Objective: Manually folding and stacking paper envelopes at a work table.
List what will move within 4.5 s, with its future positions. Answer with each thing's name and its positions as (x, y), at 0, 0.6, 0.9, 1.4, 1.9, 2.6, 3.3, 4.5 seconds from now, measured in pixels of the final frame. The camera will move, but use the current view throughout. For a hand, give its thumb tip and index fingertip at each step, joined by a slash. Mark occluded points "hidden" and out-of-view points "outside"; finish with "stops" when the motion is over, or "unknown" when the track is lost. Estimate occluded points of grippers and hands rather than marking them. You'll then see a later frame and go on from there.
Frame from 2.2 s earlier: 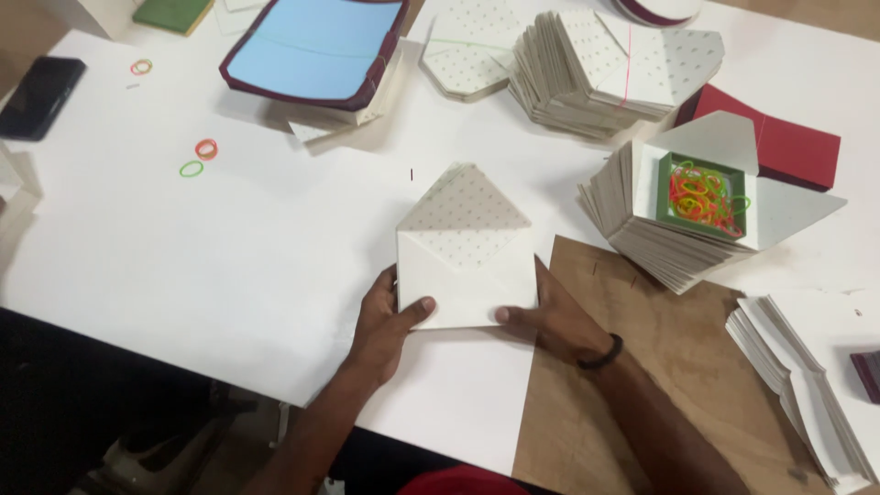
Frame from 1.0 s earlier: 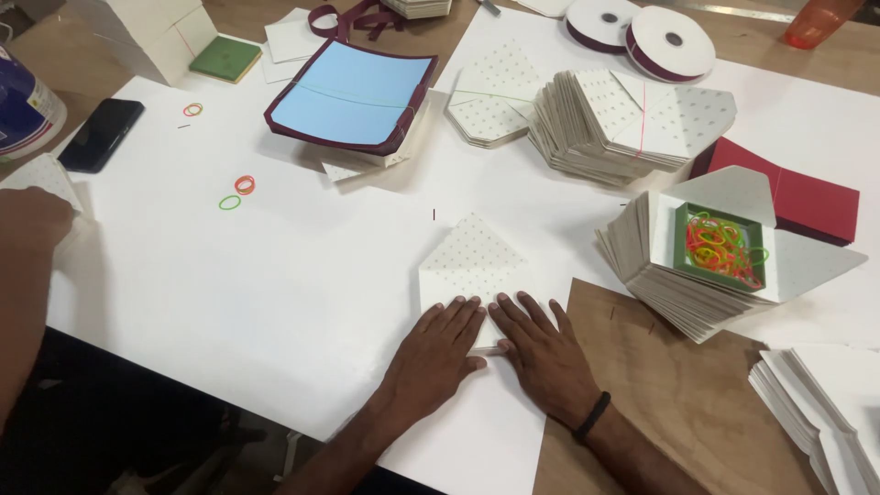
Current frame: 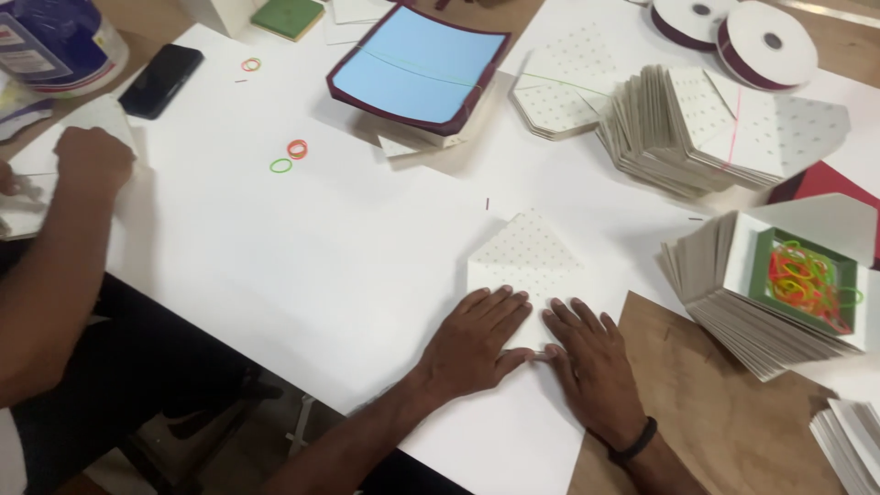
white dotted paper envelope: (83, 158) (83, 158) (83, 158) (83, 158) (279, 240) (547, 287) stops
left hand: (530, 354)/(526, 306) (530, 353)/(526, 305) (530, 351)/(526, 303) (527, 351)/(525, 322) (522, 347)/(516, 316) (529, 353)/(524, 320) (491, 313)/(502, 291) (505, 340)/(505, 300)
right hand: (550, 350)/(546, 313) (551, 348)/(548, 311) (551, 345)/(548, 310) (509, 312)/(499, 289) (347, 203)/(376, 184) (583, 238)/(598, 235) (547, 258)/(570, 242) (565, 332)/(583, 314)

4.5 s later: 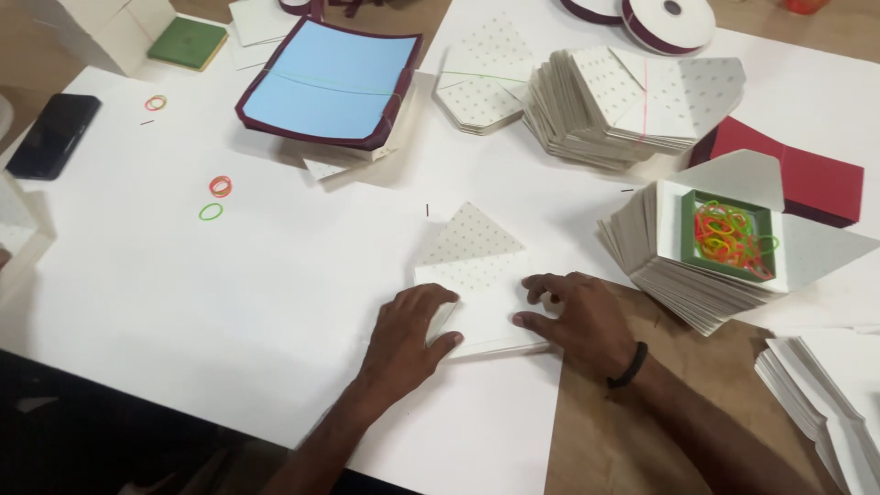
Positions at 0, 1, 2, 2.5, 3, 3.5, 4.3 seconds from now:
stack of folded white dotted envelopes: (484, 346) (484, 346) (484, 346) (503, 322) (532, 319) (523, 321) (517, 329)
white dotted paper envelope: (481, 289) (471, 298) (478, 294) (476, 284) (486, 290) (483, 293) (489, 326)
left hand: (459, 339)/(453, 298) (450, 359)/(486, 305) (449, 380)/(443, 347) (464, 357)/(462, 323) (460, 362)/(462, 333) (454, 354)/(448, 319) (458, 342)/(428, 301)
right hand: (515, 320)/(531, 299) (518, 333)/(551, 338) (534, 318)/(565, 317) (491, 303)/(522, 289) (497, 315)/(527, 246) (496, 321)/(525, 255) (766, 234)/(766, 205)

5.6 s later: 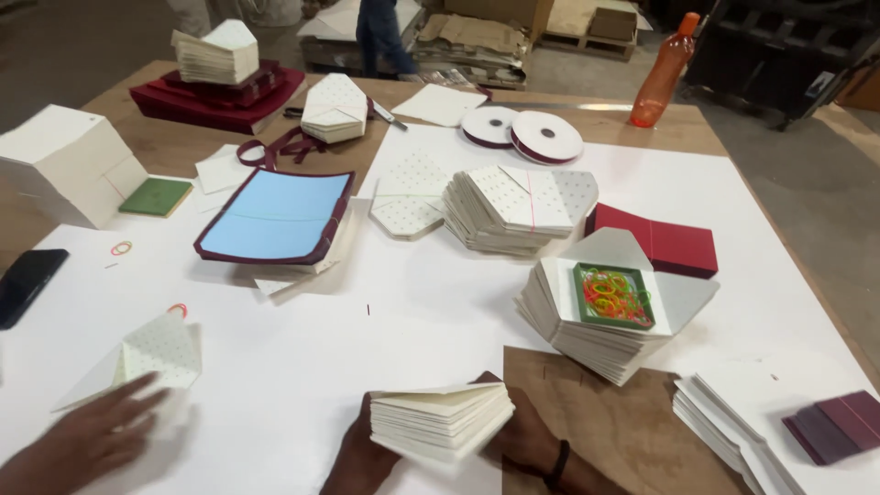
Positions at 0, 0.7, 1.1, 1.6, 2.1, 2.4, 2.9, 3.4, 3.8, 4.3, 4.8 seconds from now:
stack of folded white dotted envelopes: (440, 418) (436, 374) (431, 364) stops
white dotted paper envelope: (144, 360) (144, 360) (144, 360) (144, 360) (195, 359) (219, 348) (458, 372) (447, 372) (443, 373) (442, 370) (441, 366)
left hand: (413, 429)/(393, 385) (427, 433)/(368, 372) (428, 439)/(437, 403) (445, 447)/(437, 397) (437, 439)/(435, 391) (422, 441)/(427, 402) (394, 404)/(404, 397) (411, 400)/(405, 376) (411, 411)/(418, 390) (436, 421)/(419, 401) (443, 430)/(458, 392)
right hand: (463, 424)/(461, 408) (469, 404)/(476, 373) (477, 424)/(470, 370) (330, 362)/(324, 351) (240, 365)/(264, 306) (275, 316)/(283, 299) (479, 321)/(484, 305) (461, 327)/(472, 308) (499, 384)/(476, 374) (489, 398)/(484, 368) (462, 387)/(496, 379)

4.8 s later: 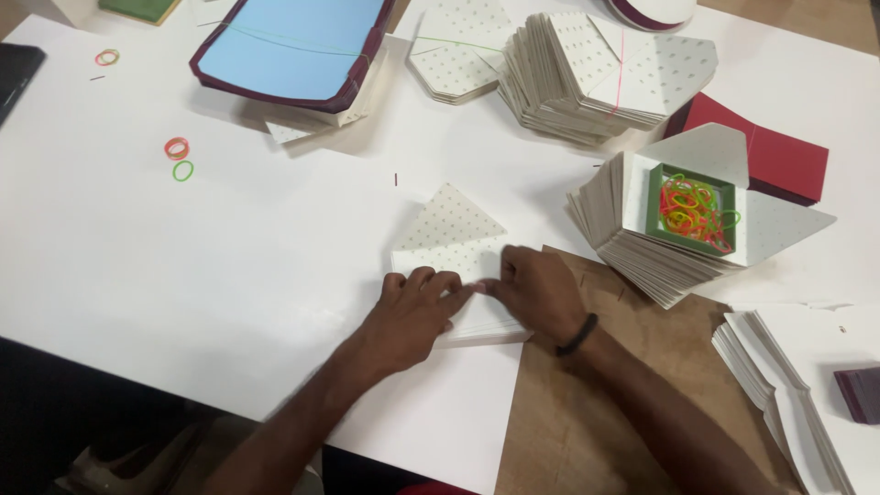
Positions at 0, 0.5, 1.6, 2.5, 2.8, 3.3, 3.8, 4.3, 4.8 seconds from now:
stack of folded white dotted envelopes: (474, 334) (474, 334) (474, 334) (470, 301) (475, 289) (478, 311) (476, 324) (469, 307) (474, 269)
white dotted paper envelope: (457, 264) (461, 267) (454, 271) (470, 303) hidden hidden hidden hidden (474, 269)
left hand: (446, 327)/(468, 292) (450, 335)/(470, 284) (396, 347)/(422, 326) (435, 332)/(387, 270) (446, 315)/(422, 260) (438, 332)/(420, 288) (415, 323)/(413, 297) (411, 316)/(410, 288) (414, 311)/(397, 285)
right hand: (474, 288)/(514, 287) (491, 303)/(523, 302) (484, 307)/(513, 308) (492, 310)/(509, 256) (495, 318)/(539, 257) (495, 323)/(498, 297) (490, 329)/(494, 303) (494, 317)/(499, 273) (504, 320)/(518, 256)

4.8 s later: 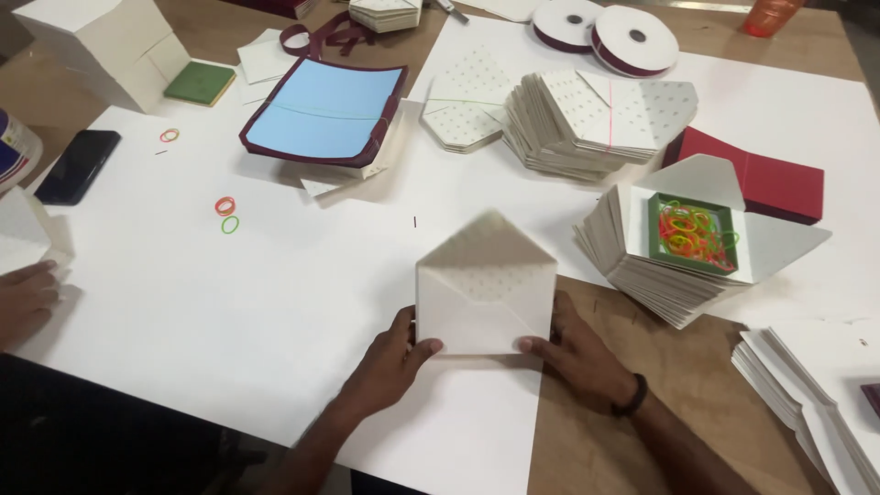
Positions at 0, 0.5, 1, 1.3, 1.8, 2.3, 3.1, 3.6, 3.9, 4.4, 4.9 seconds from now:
stack of folded white dotted envelopes: (485, 292) (462, 276) stops
white dotted paper envelope: (485, 292) (463, 273) (463, 273) (463, 273) (463, 273) hidden hidden hidden hidden hidden hidden
white dotted paper envelope: hidden (20, 262) (20, 262) (20, 262) (211, 299) (475, 218) (474, 285) (475, 290) (478, 292) (480, 282) (480, 284)
left hand: (437, 340)/(420, 318) (472, 364)/(471, 319) (470, 361)/(472, 315) (472, 357)/(471, 327) (466, 361)/(468, 315) (458, 345)/(463, 317) (426, 299)/(433, 290) (431, 314)/(447, 299) (459, 364)/(443, 305) (465, 330)/(470, 294) (463, 336)/(489, 296)
right hand: (520, 342)/(530, 282) (508, 336)/(539, 316) (370, 279)/(369, 229) (328, 277)/(335, 240) (268, 266)/(288, 257) (543, 158)/(546, 153) (493, 245)/(504, 231) (541, 292)/(520, 288) (548, 347)/(519, 288) (513, 310)/(542, 307) (531, 319)/(566, 324)

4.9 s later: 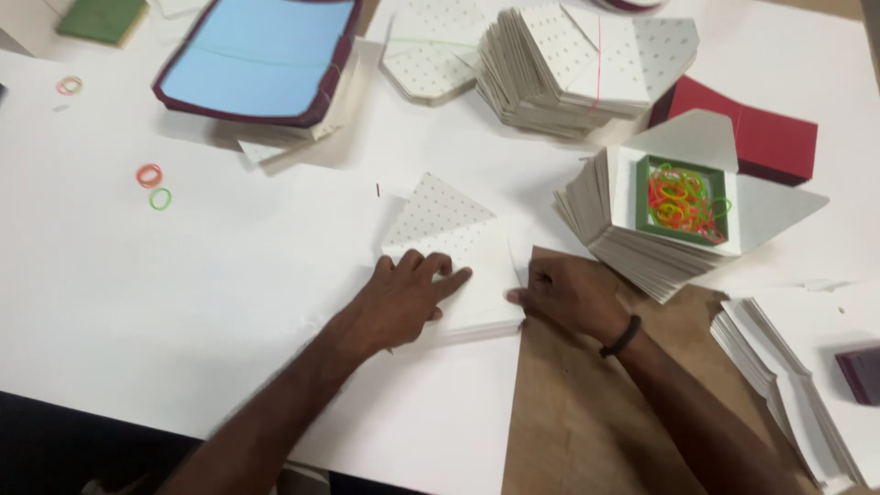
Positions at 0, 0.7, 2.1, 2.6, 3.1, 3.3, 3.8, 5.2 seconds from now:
stack of folded white dotted envelopes: (474, 327) (474, 327) (454, 300) (445, 280) stops
white dotted paper envelope: (454, 261) (457, 261) hidden (445, 283) (450, 278) stops
left hand: (436, 316)/(463, 271) (433, 325)/(437, 299) (436, 325)/(408, 277) (431, 327)/(399, 276) (437, 336)/(445, 316) (434, 343)/(448, 311) (385, 370)/(397, 337) (411, 352)/(419, 333)
right hand: (508, 297)/(545, 300) (469, 286)/(496, 285) (475, 320)/(514, 242) (471, 322)/(488, 253) (476, 325)/(511, 262) (455, 357)/(468, 290) (478, 353)/(462, 309) (743, 196)/(732, 172)

